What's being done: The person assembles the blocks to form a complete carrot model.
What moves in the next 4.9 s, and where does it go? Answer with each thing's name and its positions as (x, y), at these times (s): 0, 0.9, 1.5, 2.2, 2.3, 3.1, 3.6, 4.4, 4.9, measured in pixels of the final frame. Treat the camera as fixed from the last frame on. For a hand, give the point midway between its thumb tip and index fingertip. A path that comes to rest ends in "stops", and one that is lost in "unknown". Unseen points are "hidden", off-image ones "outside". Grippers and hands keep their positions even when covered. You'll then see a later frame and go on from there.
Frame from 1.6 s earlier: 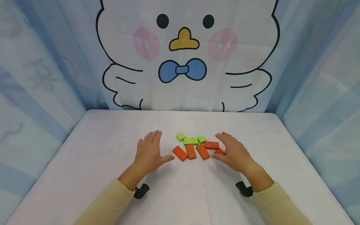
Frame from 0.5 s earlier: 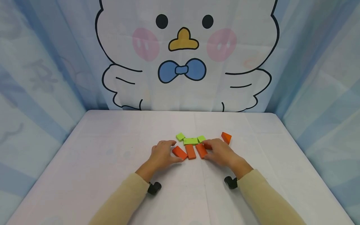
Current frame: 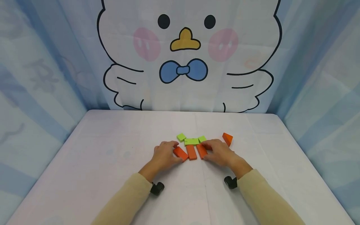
orange rectangular block: (181, 154) (182, 156) (189, 165) (206, 172) (207, 172) (224, 173) (230, 175) stops
orange rectangular block: (202, 151) (202, 157) (213, 164) (223, 173) (223, 173) (233, 174) (238, 174) stops
left hand: (182, 152) (183, 155) (190, 164) (206, 171) (207, 171) (224, 173) (230, 174) (197, 151) (196, 152)
right hand: (203, 149) (203, 154) (214, 162) (223, 172) (224, 173) (234, 172) (238, 173) stops

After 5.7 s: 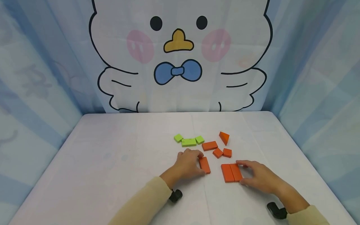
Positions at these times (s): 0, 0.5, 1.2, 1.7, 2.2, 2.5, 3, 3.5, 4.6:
orange rectangular block: (205, 165) (217, 174) stops
green rectangular block: (188, 142) (188, 142) (188, 142) (188, 142) (188, 142) (188, 142) (188, 142) (188, 142) (200, 157)
left hand: (205, 164) (218, 173) (221, 173) (221, 173) (221, 172) (221, 172) (221, 172) (202, 152) (197, 155)

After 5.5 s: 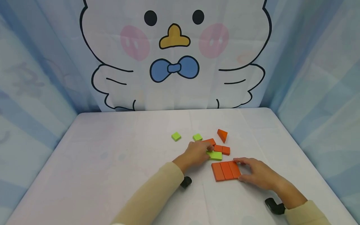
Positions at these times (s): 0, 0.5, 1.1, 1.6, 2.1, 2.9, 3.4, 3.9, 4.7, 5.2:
green rectangular block: (215, 156) (220, 155) (223, 157) (223, 155) (223, 157) stops
green square block: (197, 137) (197, 137) (197, 137) (197, 137) (197, 137) (197, 137) (198, 138) (199, 140) (197, 145) (198, 147)
left hand: (211, 153) (216, 152) (219, 154) (220, 154) (218, 156) (211, 148) (199, 137) (198, 139) (197, 144) (200, 146)

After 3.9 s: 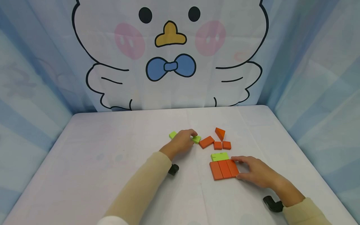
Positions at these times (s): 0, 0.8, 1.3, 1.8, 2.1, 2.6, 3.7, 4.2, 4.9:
green square block: (196, 139) (194, 144) (196, 146) (201, 154) (204, 153) (205, 150) (208, 151) stops
left hand: (196, 138) (195, 143) (198, 145) (203, 153) (205, 152) (207, 148) (210, 150) (205, 144) (172, 135)

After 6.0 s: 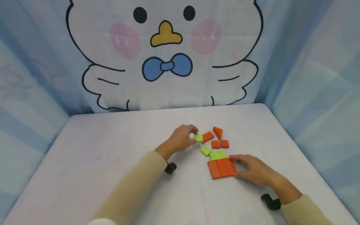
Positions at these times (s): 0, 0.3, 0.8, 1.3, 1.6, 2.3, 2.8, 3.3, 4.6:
green square block: (199, 137) (216, 142) (230, 143) (234, 145) (232, 146) (224, 147) stops
orange square block: (224, 144) (224, 144) hidden hidden hidden hidden hidden hidden (216, 142)
left hand: (198, 136) (215, 140) (229, 141) (232, 142) (230, 143) (224, 144) (225, 145) (224, 145) (218, 141)

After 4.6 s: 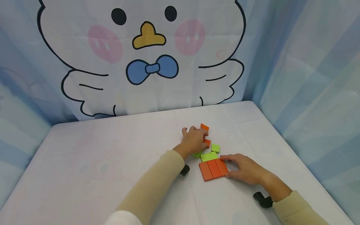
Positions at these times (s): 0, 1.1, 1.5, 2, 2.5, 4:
orange square block: (207, 143) (206, 140) (203, 141) (203, 167) (212, 184) (215, 183)
left hand: (209, 141) (206, 140) (204, 141) (204, 167) (212, 185) (203, 156)

